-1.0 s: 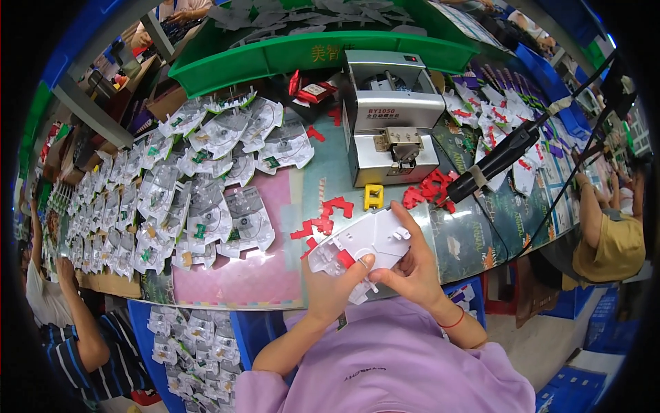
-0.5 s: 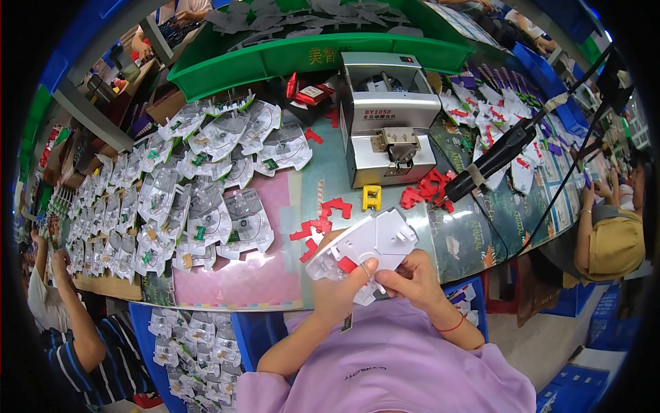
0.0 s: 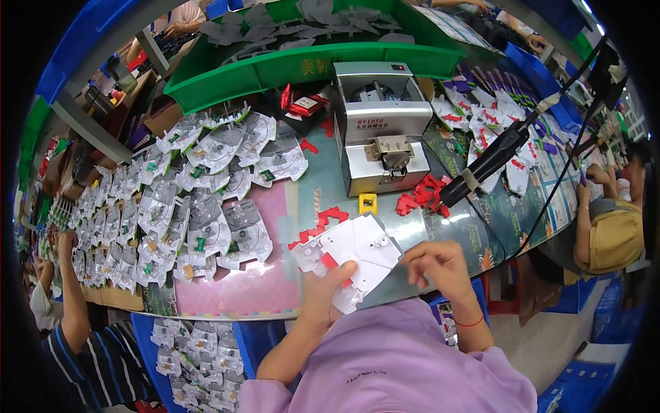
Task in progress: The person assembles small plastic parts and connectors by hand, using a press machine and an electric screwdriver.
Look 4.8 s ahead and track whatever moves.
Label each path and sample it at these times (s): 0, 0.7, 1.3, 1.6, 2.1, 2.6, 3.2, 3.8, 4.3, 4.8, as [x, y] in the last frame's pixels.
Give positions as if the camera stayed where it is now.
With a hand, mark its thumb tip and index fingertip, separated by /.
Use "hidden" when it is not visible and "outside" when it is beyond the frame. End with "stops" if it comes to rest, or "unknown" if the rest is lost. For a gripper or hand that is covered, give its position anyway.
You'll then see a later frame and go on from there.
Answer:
white plastic housing with red insert: [351, 256] [358, 282] [373, 279] [358, 260] [360, 252] [353, 240] [355, 239] [366, 247] [366, 244] [376, 253]
black electric screwdriver: [487, 162] [487, 162] [487, 162] [487, 162] [467, 147] [476, 103] [493, 171] [505, 207] [486, 127] [496, 163]
left hand: [355, 264]/[345, 240] [368, 294]/[356, 257] [381, 292]/[374, 256] [364, 271]/[354, 247] [366, 261]/[355, 239] [359, 244]/[341, 227] [364, 246]/[348, 226] [375, 254]/[361, 235] [372, 251]/[358, 233] [385, 258]/[378, 236]
right hand: [407, 264]/[399, 269] [402, 272]/[408, 287] [398, 255]/[401, 253] [473, 198]/[468, 186] [449, 159]/[454, 148] [407, 125]/[433, 78] [406, 208]/[425, 136] [416, 260]/[455, 169] [410, 131]/[415, 139] [423, 200]/[423, 198]

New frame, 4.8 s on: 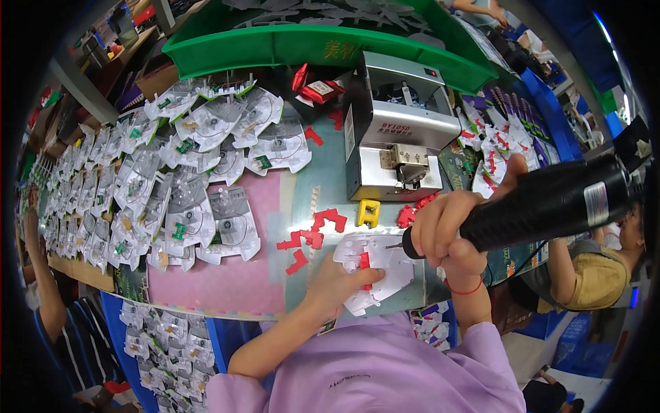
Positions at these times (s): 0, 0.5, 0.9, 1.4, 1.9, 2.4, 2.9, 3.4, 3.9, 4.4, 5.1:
white plastic housing with red insert: [373, 266] [379, 273] [377, 265] [358, 252] [361, 251] [363, 256] [349, 257] [368, 292] [408, 300] [523, 187] hidden
black electric screwdriver: [526, 210] [518, 259] [522, 234] [513, 138] [512, 252] [499, 306] [511, 240] [503, 201] stops
left hand: [383, 274]/[377, 248] [390, 288]/[385, 252] [387, 275]/[383, 256] [365, 261]/[351, 237] [369, 259]/[363, 236] [373, 264]/[367, 240] [355, 272]/[344, 239] [371, 309]/[380, 272] [385, 331]/[412, 291] [374, 304]/[382, 263] [335, 287]/[339, 248]
right hand: [454, 237]/[451, 233] [445, 255]/[442, 250] [457, 238]/[455, 234] [443, 143]/[445, 154] [439, 292]/[512, 184] [401, 334]/[476, 270] [482, 253]/[468, 257] [475, 223]/[520, 211] [441, 274]/[423, 271] [516, 201]/[515, 189] [499, 236]/[506, 216]

